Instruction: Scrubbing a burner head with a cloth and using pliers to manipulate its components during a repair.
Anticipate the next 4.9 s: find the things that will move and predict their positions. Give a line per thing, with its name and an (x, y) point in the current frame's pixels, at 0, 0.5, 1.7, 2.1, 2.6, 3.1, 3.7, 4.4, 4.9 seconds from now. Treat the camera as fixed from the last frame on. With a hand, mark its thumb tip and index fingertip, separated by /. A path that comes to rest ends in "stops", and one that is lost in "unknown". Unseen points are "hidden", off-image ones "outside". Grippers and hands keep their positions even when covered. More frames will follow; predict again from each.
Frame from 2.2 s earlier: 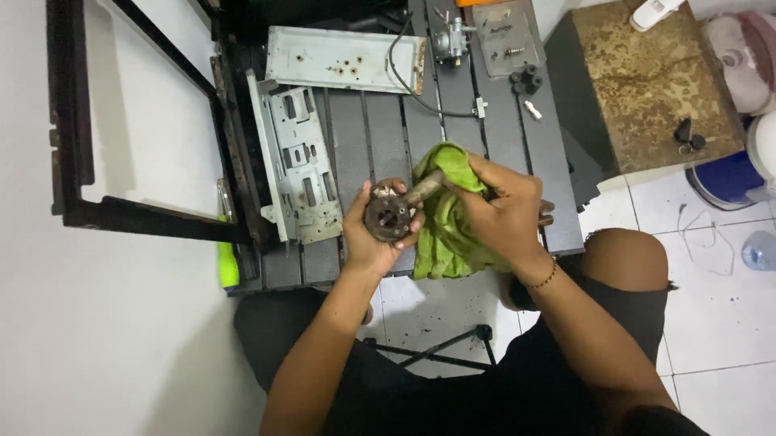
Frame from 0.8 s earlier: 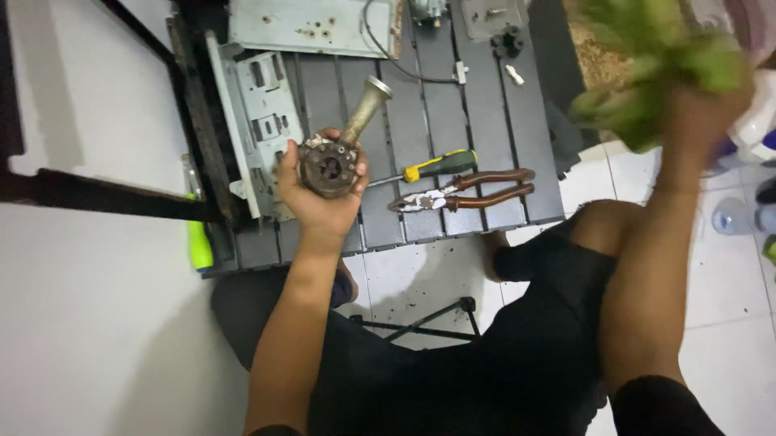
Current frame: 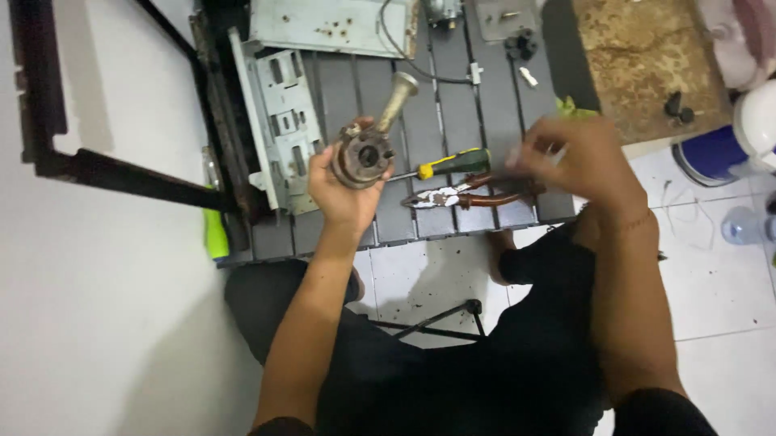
metal burner head with tube: (366, 153) (386, 144) (361, 154) (351, 152) (365, 158) (368, 165) (365, 171) (412, 166) (415, 159)
brown-handled pliers: (467, 194) (457, 201) (471, 187) (457, 196) (444, 154) (436, 165) (436, 177) (467, 126) (460, 125)
left hand: (333, 149)/(367, 125) (371, 164)/(382, 108) (327, 154)/(373, 122) (321, 166)/(350, 120) (360, 188)/(355, 123) (344, 181)/(362, 132) (341, 187)/(371, 150) (440, 180)/(403, 140) (416, 162)/(408, 140)
right hand: (505, 159)/(521, 163) (499, 221)/(503, 186) (503, 216)/(503, 226) (491, 223)/(484, 238) (451, 186)/(437, 193) (446, 192)/(427, 190) (468, 216)/(437, 206) (426, 182)/(446, 155) (432, 168)/(444, 158)

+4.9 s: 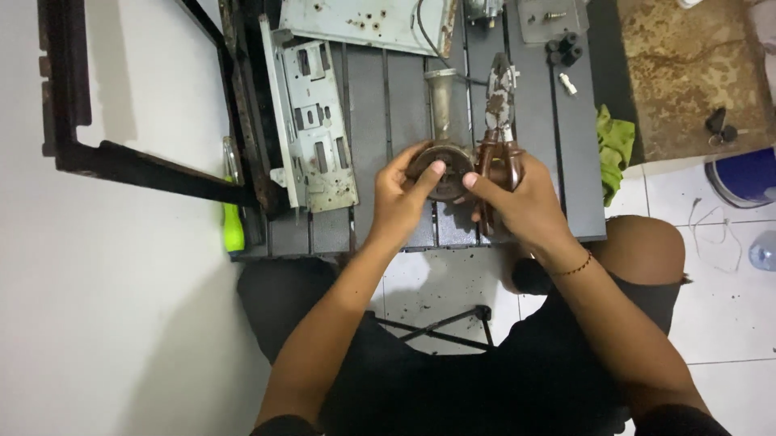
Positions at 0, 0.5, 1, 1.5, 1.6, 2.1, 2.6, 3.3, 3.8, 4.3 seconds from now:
metal burner head with tube: (443, 165) (444, 176) (372, 159) (378, 163) (379, 165) (395, 170) (372, 148) (388, 149) (391, 146) (394, 148)
brown-handled pliers: (498, 136) (492, 138) (533, 134) (540, 151) (540, 152) (533, 169) (450, 212) (442, 224) stops
left hand: (444, 168)/(437, 144) (418, 158)/(459, 151) (339, 142)/(400, 145) (346, 146)/(412, 147) (348, 146)/(413, 148) (369, 151)/(426, 157) (343, 131)/(403, 137) (373, 143)/(411, 152) (375, 143)/(412, 143) (381, 145)/(417, 158)
right hand: (461, 176)/(474, 166) (461, 183)/(463, 167) (524, 166)/(485, 148) (526, 192)/(486, 173) (525, 194)/(485, 173) (519, 209)/(477, 188) (465, 232)/(439, 233) (465, 239)/(432, 247) (464, 232)/(442, 251) (454, 228)/(441, 262)

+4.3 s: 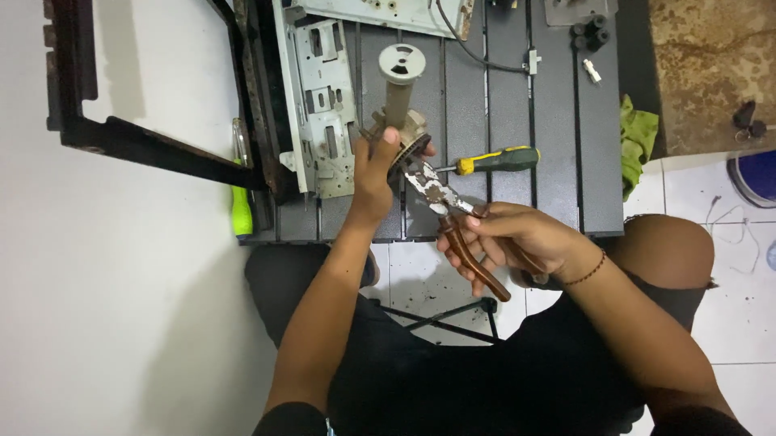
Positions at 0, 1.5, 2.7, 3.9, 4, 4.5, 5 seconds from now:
left hand: (393, 129)/(429, 144) (376, 123)/(419, 124) (385, 131)/(425, 126) (373, 115)/(427, 118) (376, 115)/(427, 122) (380, 127)/(421, 119) (380, 127)/(423, 121)
right hand: (465, 218)/(450, 252) (464, 245)/(427, 238) (470, 229)/(448, 256) (459, 243)/(428, 248) (459, 241)/(430, 249) (469, 225)/(438, 252) (467, 225)/(445, 259)

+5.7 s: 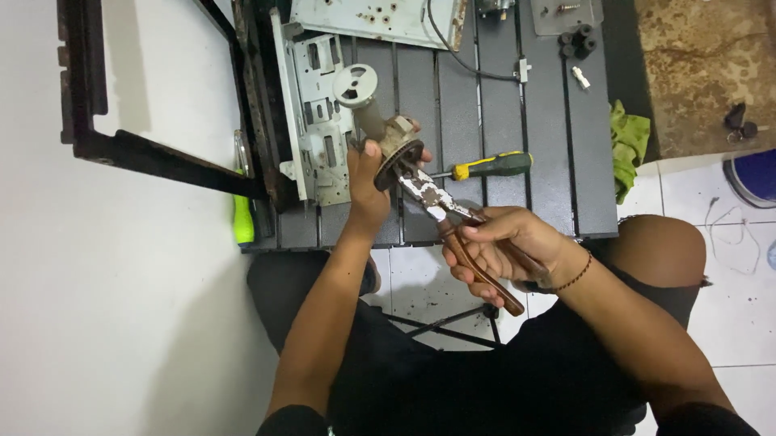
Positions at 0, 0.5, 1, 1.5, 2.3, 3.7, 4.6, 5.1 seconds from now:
brown-handled pliers: (456, 222) (465, 216) (447, 219) (436, 217) (448, 213) (430, 214) (435, 217) (438, 215)
left hand: (369, 141)/(408, 125) (375, 134)/(416, 122) (365, 128)/(391, 108) (347, 131)/(386, 111) (361, 131)/(379, 110) (372, 123)/(395, 115) (352, 129)/(389, 112) (352, 127)/(387, 110)
right hand: (465, 229)/(450, 263) (469, 221)/(464, 250) (451, 251)/(431, 248) (451, 238)/(417, 241) (452, 221)/(443, 242) (447, 234)/(416, 234) (450, 227)/(416, 235) (450, 224)/(419, 231)

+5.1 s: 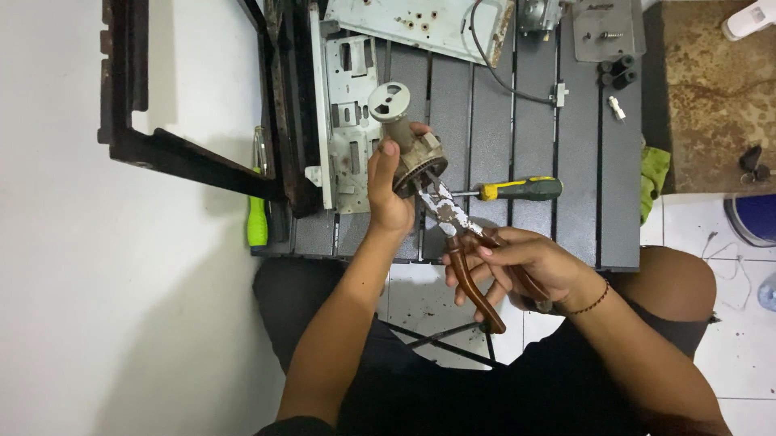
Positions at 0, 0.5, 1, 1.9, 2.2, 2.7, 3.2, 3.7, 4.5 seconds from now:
metal burner head with tube: (416, 157) (416, 160) (419, 158) (429, 155) (431, 155) (433, 153) stops
left hand: (389, 142)/(423, 126) (389, 153)/(418, 129) (392, 150)/(424, 132) (415, 152)/(433, 145) (416, 149)/(437, 142) (417, 147)/(435, 147) (425, 147)/(439, 143) stops
right hand: (481, 251)/(442, 251) (481, 249)/(438, 262) (470, 249)/(451, 277) (467, 251)/(454, 276) (465, 254)/(458, 277) (465, 251)/(463, 270) (467, 250)/(468, 269) (473, 247)/(475, 266) (472, 246)/(477, 270)

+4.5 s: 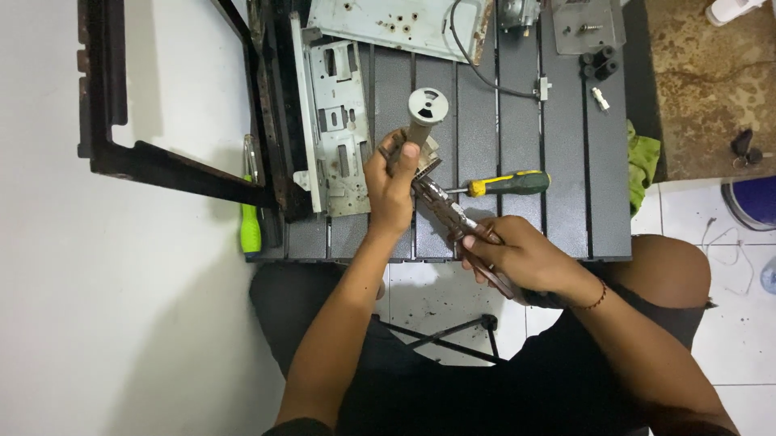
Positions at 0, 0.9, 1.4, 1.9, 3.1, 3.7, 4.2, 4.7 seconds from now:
metal burner head with tube: (423, 150) (398, 155) (400, 165) (392, 180) (391, 178) (388, 178) (390, 176) (397, 157)
brown-handled pliers: (468, 235) (527, 201) (462, 244) (465, 249) (464, 245) (463, 246) (468, 245) (465, 222)
left hand: (412, 146)/(423, 141) (363, 137)/(406, 114) (378, 167)/(389, 122) (389, 186)/(386, 143) (388, 181)/(382, 141) (389, 181)/(381, 142) (402, 174)/(386, 143) (377, 146)/(387, 113)
right hand: (462, 243)/(469, 266) (513, 241)/(478, 222) (480, 252)/(438, 277) (489, 260)/(447, 285) (482, 257)/(444, 277) (479, 258)/(447, 284) (473, 255)/(458, 280) (464, 246)/(457, 253)

